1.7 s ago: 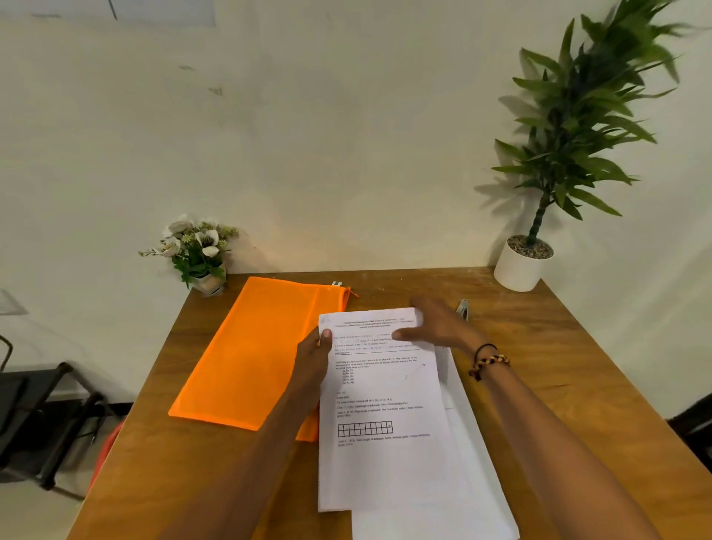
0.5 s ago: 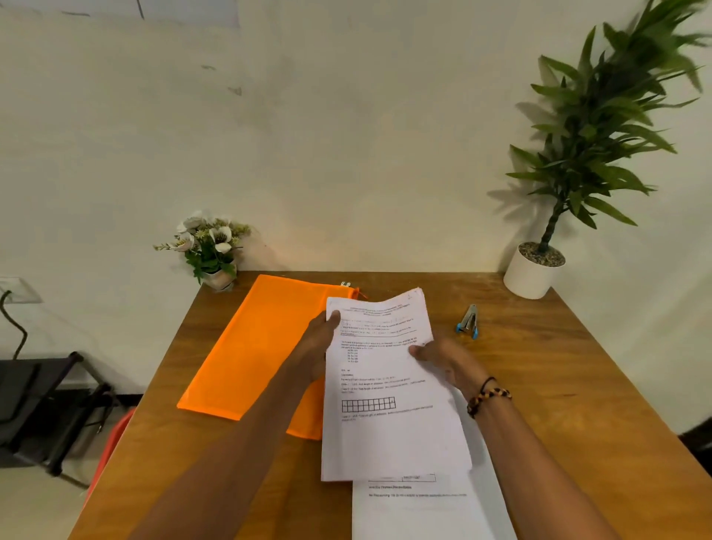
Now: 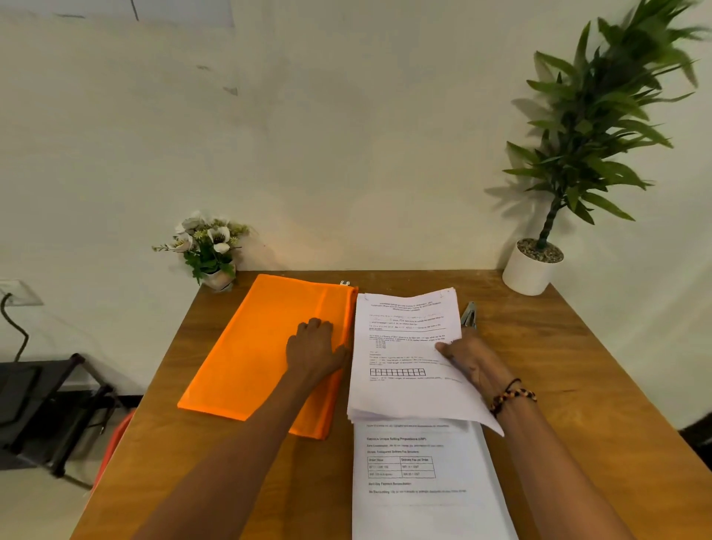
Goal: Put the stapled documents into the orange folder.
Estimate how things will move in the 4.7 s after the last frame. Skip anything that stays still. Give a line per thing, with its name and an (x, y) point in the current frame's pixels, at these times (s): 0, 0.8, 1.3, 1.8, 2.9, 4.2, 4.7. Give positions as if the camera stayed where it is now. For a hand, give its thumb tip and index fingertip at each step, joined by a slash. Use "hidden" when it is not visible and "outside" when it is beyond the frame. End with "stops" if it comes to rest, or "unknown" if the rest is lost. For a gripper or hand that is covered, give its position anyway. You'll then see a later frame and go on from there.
orange zip folder: (273, 351) (271, 353) (279, 351) (277, 350) (277, 349) (286, 362) (287, 364)
stapled document with grid diagram: (412, 356) (379, 355) (373, 355) (366, 352) (356, 358) hidden hidden
left hand: (347, 342)/(329, 330) (329, 326)/(327, 330) (329, 360)/(335, 332) (340, 358)/(346, 326) (237, 317)/(259, 317) (246, 327)/(239, 317) (285, 338)/(276, 319)
right hand: (440, 351)/(439, 341) (401, 339)/(399, 334) (394, 328)/(395, 324) (391, 336)/(389, 325) (376, 338)/(373, 331) (314, 333)/(305, 329) (361, 337)/(363, 335)

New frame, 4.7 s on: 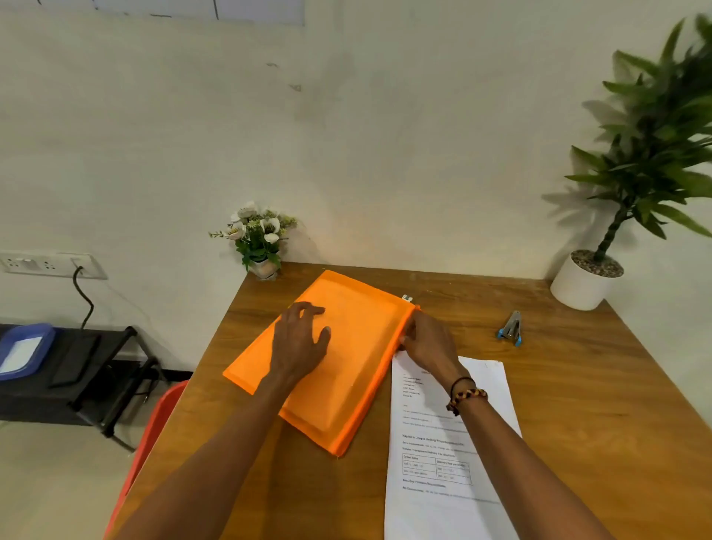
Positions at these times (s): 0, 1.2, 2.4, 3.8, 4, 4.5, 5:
stapled document with text table: (447, 451) (443, 448) (476, 388) (425, 375) (428, 376) (420, 377) (408, 384)
left hand: (327, 331)/(320, 312) (410, 358)/(409, 347) (396, 353)/(384, 331) (390, 323)/(399, 319) (390, 342)/(411, 308) (393, 337)/(400, 328) (384, 315)/(380, 303)
right hand: (402, 336)/(405, 335) (423, 359)/(430, 354) (505, 363)/(502, 345) (468, 350)/(469, 340) (468, 345)/(471, 339) (456, 356)/(458, 347) (429, 352)/(424, 339)

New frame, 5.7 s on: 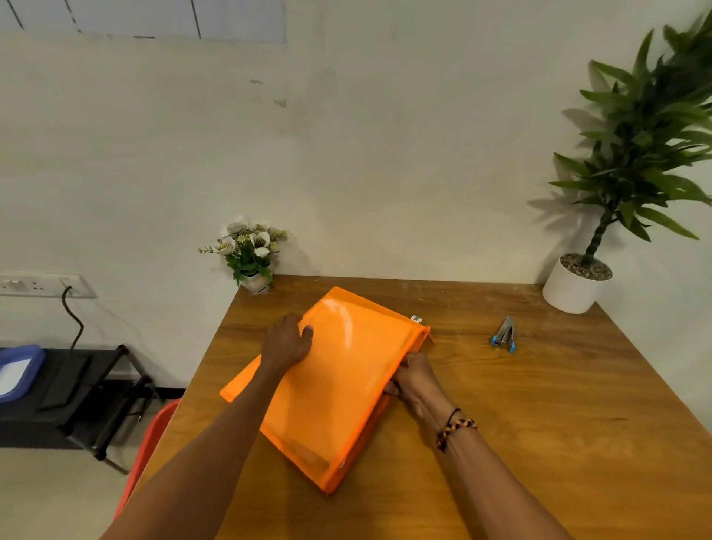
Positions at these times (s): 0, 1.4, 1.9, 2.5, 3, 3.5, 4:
orange zip folder: (332, 379) (348, 382) (342, 381) (338, 384) (337, 382) (340, 378) (341, 378)
left hand: (307, 326)/(298, 320) (340, 349)/(348, 319) (397, 337)/(402, 314) (396, 330)/(407, 310) (402, 331)/(406, 310) (412, 362)/(410, 329) (414, 363)/(408, 327)
right hand: (394, 380)/(382, 374) (398, 355)/(402, 334) (415, 327)/(419, 319) (420, 324)/(417, 318) (427, 387)/(419, 390) (417, 392)/(413, 398) (429, 454)/(421, 465)

